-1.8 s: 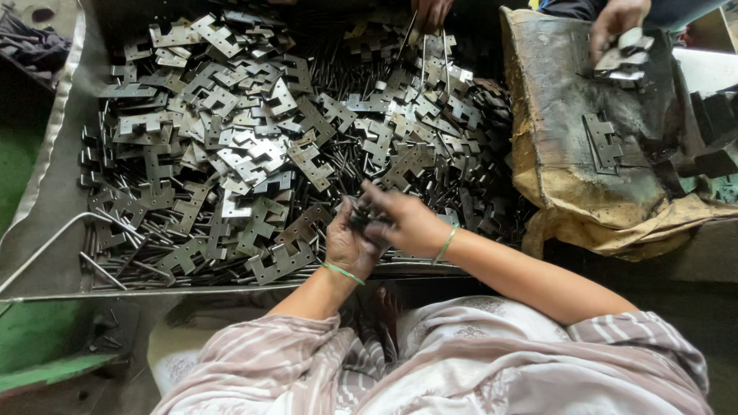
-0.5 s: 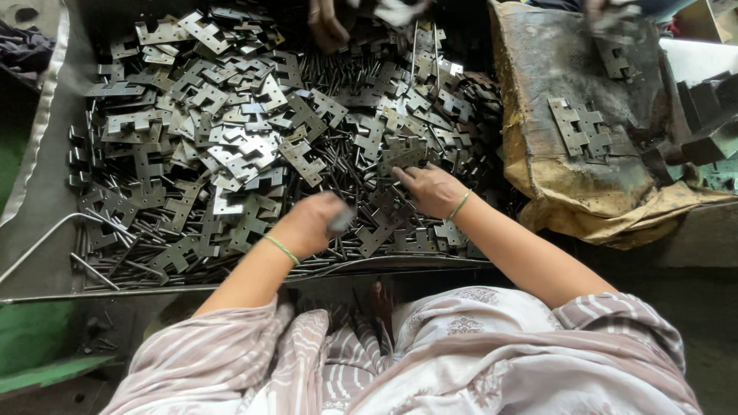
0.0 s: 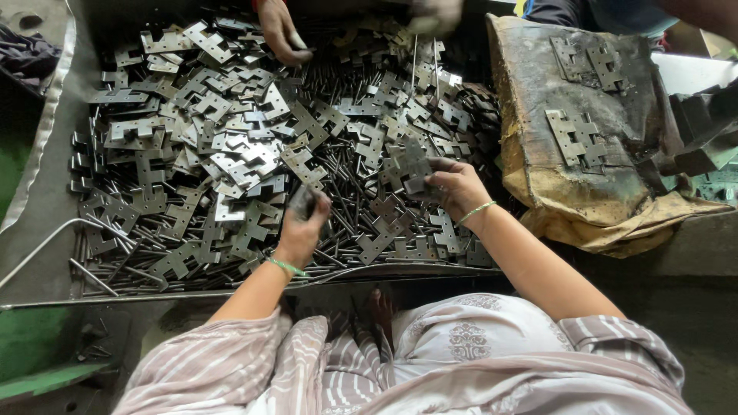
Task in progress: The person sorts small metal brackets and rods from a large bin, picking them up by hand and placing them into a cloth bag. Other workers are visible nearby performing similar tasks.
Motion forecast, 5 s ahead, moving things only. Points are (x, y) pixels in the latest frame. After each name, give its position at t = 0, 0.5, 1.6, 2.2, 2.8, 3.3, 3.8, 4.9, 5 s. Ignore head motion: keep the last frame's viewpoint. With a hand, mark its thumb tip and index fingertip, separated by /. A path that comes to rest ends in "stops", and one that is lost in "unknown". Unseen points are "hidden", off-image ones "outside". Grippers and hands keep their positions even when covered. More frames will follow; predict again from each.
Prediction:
shiny steel hinge leaf: (303, 203) (349, 202) (584, 131) (584, 131) (584, 131) hidden hidden hidden hidden
dark steel hinge leaf: (412, 166) (373, 187) (587, 129) (587, 129) (587, 129) hidden hidden hidden hidden
shiny steel hinge leaf: hidden hidden (269, 169) (339, 258) (287, 207) (363, 186) (590, 119) (583, 143) (583, 143)
dark steel hinge leaf: hidden hidden hidden (382, 204) (398, 173) (368, 184) (590, 119) (583, 143) (583, 143)
steel hinge leaf: hidden hidden hidden hidden hidden hidden (272, 194) (332, 208) (335, 192)
left hand: (332, 209)/(334, 205) (355, 209)/(355, 197) (278, 203)/(269, 153) (332, 253)/(337, 252) (298, 184)/(305, 179) (359, 211)/(351, 187) (283, 229)/(273, 207) (326, 202)/(330, 195) (328, 191)/(331, 182)
right hand: (428, 179)/(420, 162) (398, 197)/(382, 168) (434, 208)/(413, 182) (395, 229)/(383, 216) (400, 185)/(396, 147) (394, 203)/(377, 170) (569, 145)/(596, 103) (464, 138)/(445, 143) (457, 147)/(435, 146)

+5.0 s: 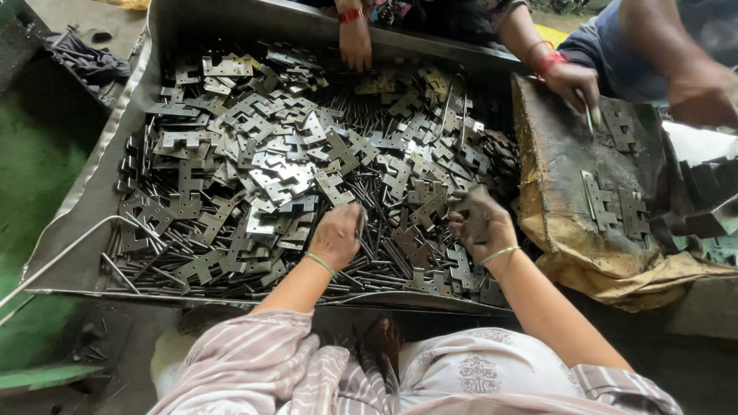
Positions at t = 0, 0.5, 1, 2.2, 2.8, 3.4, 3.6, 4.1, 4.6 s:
steel hinge leaf: (360, 225) (364, 246) (461, 190) hidden hidden hidden hidden hidden hidden
dark steel hinge leaf: (476, 219) (369, 247) (461, 190) hidden hidden hidden hidden hidden hidden
shiny steel hinge leaf: hidden hidden hidden (375, 242) (372, 246) (369, 239) (382, 245) (608, 167) (604, 206)
dark steel hinge leaf: hidden hidden hidden (431, 199) (483, 222) (433, 214) (386, 246) (608, 167) (604, 206)
left hand: (353, 223)/(357, 215) (346, 211)/(369, 217) (289, 250)/(296, 225) (359, 240)/(370, 229) (367, 233)/(378, 223) (376, 223)/(383, 218) (373, 219)/(387, 223) (295, 218)/(300, 207) (292, 184)/(295, 177)
right hand: (481, 195)/(459, 192) (384, 268)/(365, 224) (464, 207)/(464, 180) (457, 220)/(441, 208) (484, 196)/(482, 196) (431, 230)/(429, 196) (393, 266)/(380, 229) (587, 198)/(602, 171) (437, 230)/(415, 204)

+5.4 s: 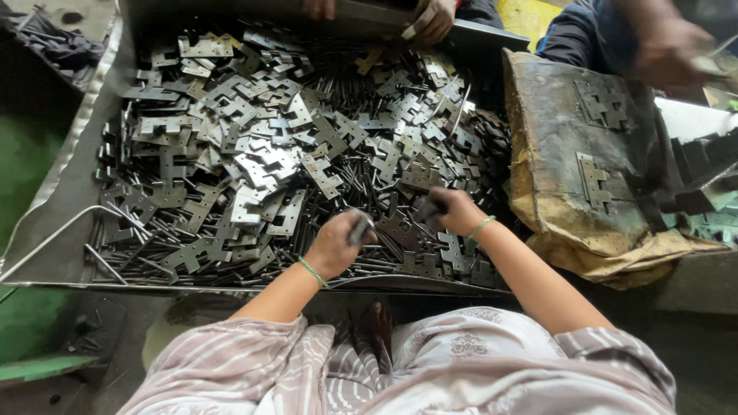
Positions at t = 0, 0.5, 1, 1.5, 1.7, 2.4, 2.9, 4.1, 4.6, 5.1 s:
steel hinge leaf: (359, 231) (364, 217) (617, 134) (591, 175) stops
dark steel hinge leaf: (428, 209) (369, 215) (617, 134) (591, 175) stops
shiny steel hinge leaf: hidden hidden hidden (315, 190) (268, 179) (344, 217) (361, 231) (621, 193) stops
dark steel hinge leaf: hidden hidden (396, 232) (396, 232) (404, 229) (460, 203) (369, 231) (621, 193) stops
steel hinge leaf: hidden hidden hidden hidden hidden hidden hidden (350, 243) (261, 185) (317, 222)
left hand: (364, 233)/(364, 226) (364, 222)/(365, 210) (278, 242)/(285, 230) (290, 181)/(293, 174) (269, 160)/(272, 139) (354, 218)/(359, 212) (358, 216)/(366, 207) (328, 242)/(336, 218) (298, 194)/(301, 184) (305, 220)/(309, 219)
right hand: (430, 220)/(424, 200) (375, 236)/(363, 199) (582, 145)/(605, 129) (406, 236)/(409, 201) (415, 237)/(415, 214) (457, 185)/(455, 178) (386, 245)/(365, 210) (487, 180)/(477, 159) (439, 200)/(434, 171) (428, 196)/(425, 185)

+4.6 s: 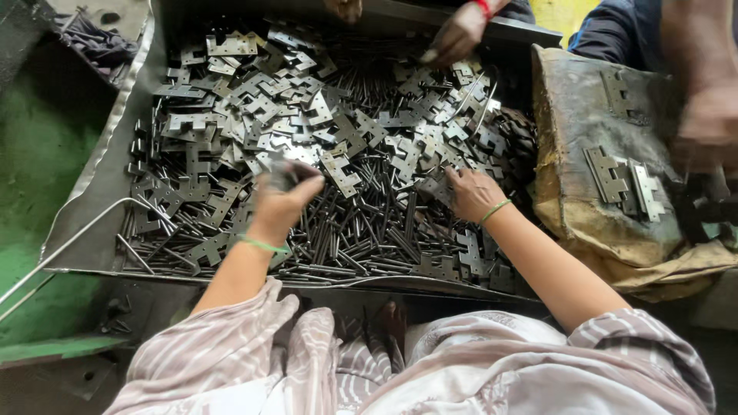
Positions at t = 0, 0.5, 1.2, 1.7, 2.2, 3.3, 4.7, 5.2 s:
steel hinge leaf: (280, 175) (332, 216) (343, 230) (410, 205) (621, 140) (615, 174) hidden hidden
dark steel hinge leaf: (437, 187) (449, 185) (410, 193) (410, 205) (621, 140) (615, 174) hidden hidden
steel hinge leaf: hidden hidden hidden hidden (283, 232) (312, 214) (468, 166) (632, 169)
dark steel hinge leaf: hidden hidden hidden hidden hidden (444, 187) (468, 166) (632, 169)
left hand: (315, 188)/(318, 178) (321, 215)/(325, 213) (345, 208)/(357, 200) (296, 252)/(287, 235) (272, 251)/(268, 238) (307, 212)/(313, 204) (252, 247)/(238, 227) (283, 236)/(286, 215)
right hand: (455, 199)/(450, 170) (443, 194)/(440, 183) (416, 210)/(412, 193) (429, 211)/(413, 188) (603, 162)/(621, 133) (448, 190)/(446, 179) (479, 183)/(473, 159) (628, 175)/(640, 154)

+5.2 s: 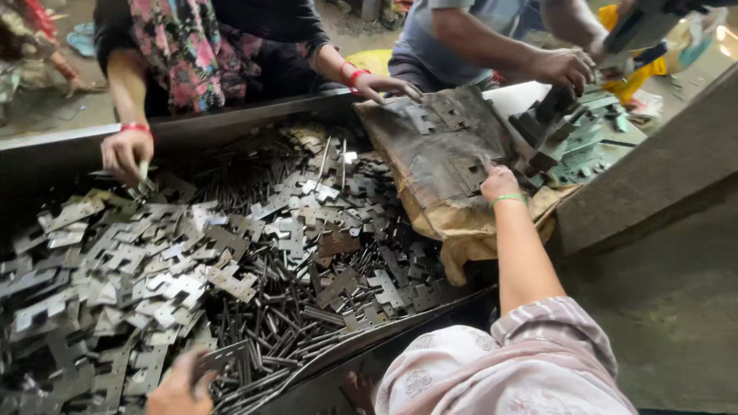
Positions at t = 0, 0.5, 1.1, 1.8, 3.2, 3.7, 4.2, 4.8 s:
steel hinge leaf: (484, 171) (500, 187) (500, 187) (500, 187) hidden hidden hidden hidden
dark steel hinge leaf: (484, 171) (500, 187) (500, 187) (500, 187) hidden hidden hidden hidden
steel hinge leaf: (219, 360) (150, 377) (258, 315) (259, 334) (367, 202) (460, 187) stops
dark steel hinge leaf: hidden (330, 246) (344, 264) (374, 254) (367, 202) (460, 187) stops
steel hinge leaf: hidden hidden hidden hidden (235, 357) (266, 340) (277, 326) (267, 312)
dark steel hinge leaf: hidden hidden hidden hidden hidden hidden (355, 297) (354, 256)
left hand: (214, 374)/(209, 351) (116, 357)/(147, 328) (258, 315)/(257, 308) (276, 330)/(283, 321) (258, 358)/(253, 346) (248, 349)/(246, 337) (274, 329)/(281, 318) (288, 312)/(290, 308)
right hand: (489, 173)/(488, 154) (361, 244)/(332, 222) (354, 262)/(346, 255) (370, 235)/(369, 230) (380, 207)/(375, 184) (396, 228)/(377, 208) (365, 301)/(355, 293) (360, 266)/(355, 241)

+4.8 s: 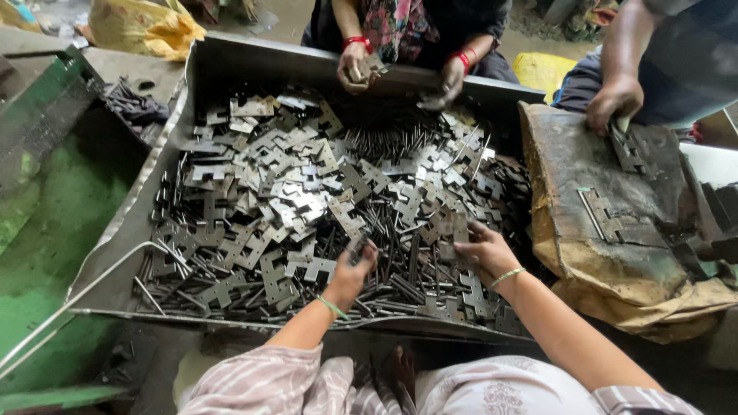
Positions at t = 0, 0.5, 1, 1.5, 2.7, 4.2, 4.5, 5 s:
steel hinge leaf: (359, 248) (398, 273) (567, 201) hidden hidden hidden hidden hidden
dark steel hinge leaf: (451, 234) (419, 250) (567, 201) hidden hidden hidden hidden hidden
shiny steel hinge leaf: hidden hidden hidden (340, 278) (352, 274) (630, 194) (619, 222) (619, 222)
gray steel hinge leaf: hidden hidden (481, 286) (481, 286) (471, 277) (630, 194) (619, 222) (619, 222)
steel hinge leaf: hidden hidden hidden hidden (279, 274) (285, 280) (330, 285) (292, 236)
left hand: (376, 256)/(379, 253) (410, 290)/(402, 257) (344, 268)/(348, 264) (304, 253)/(334, 247) (330, 281)/(329, 276) (287, 295)/(271, 255) (326, 299)/(321, 266) (313, 247)/(314, 229)
right hand: (455, 245)/(456, 221) (438, 258)/(429, 228) (574, 216)/(579, 189) (516, 227)/(512, 202) (465, 296)/(484, 265) (619, 217)/(632, 192) (522, 222)/(510, 206) (449, 238)/(435, 228)

